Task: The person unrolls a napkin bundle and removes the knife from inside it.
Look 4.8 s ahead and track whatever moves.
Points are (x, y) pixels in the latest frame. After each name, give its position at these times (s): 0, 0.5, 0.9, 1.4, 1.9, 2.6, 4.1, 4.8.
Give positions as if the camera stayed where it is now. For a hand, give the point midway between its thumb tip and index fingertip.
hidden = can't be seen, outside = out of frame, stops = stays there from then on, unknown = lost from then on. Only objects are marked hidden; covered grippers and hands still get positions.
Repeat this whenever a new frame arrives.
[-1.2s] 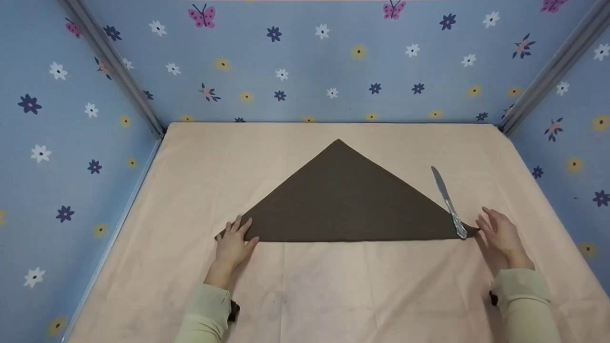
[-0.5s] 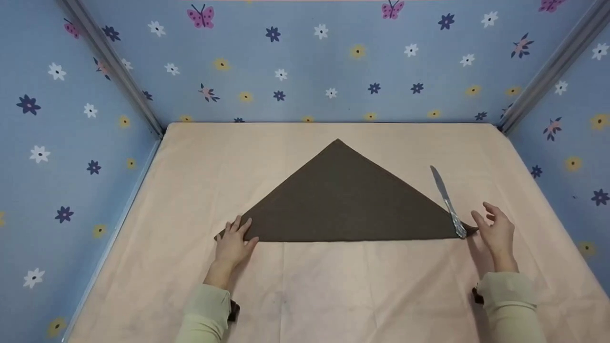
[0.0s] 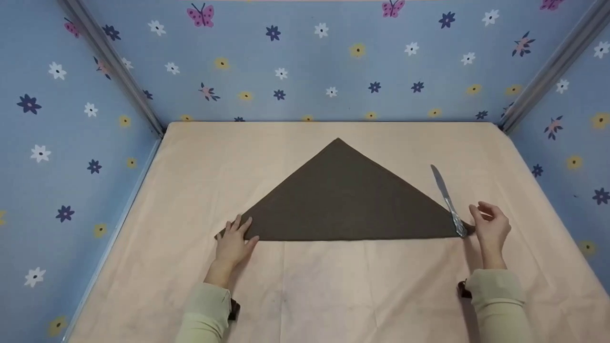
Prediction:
right hand: (469, 199) (457, 197) (454, 200) (449, 205) (447, 209) (447, 210) (449, 208) (443, 201)

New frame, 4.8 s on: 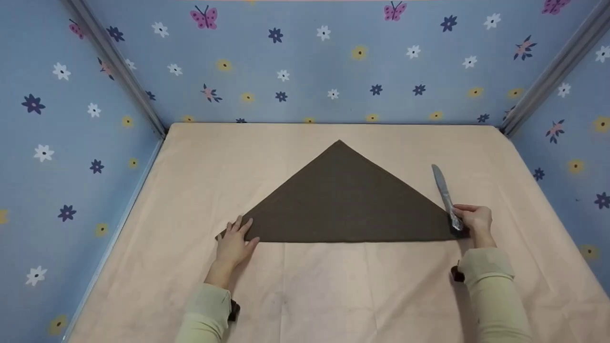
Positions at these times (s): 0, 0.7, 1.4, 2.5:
silver table knife: (446, 198) (432, 185) (426, 173) (425, 175)
right hand: (444, 204) (433, 191) (426, 177) (427, 186)

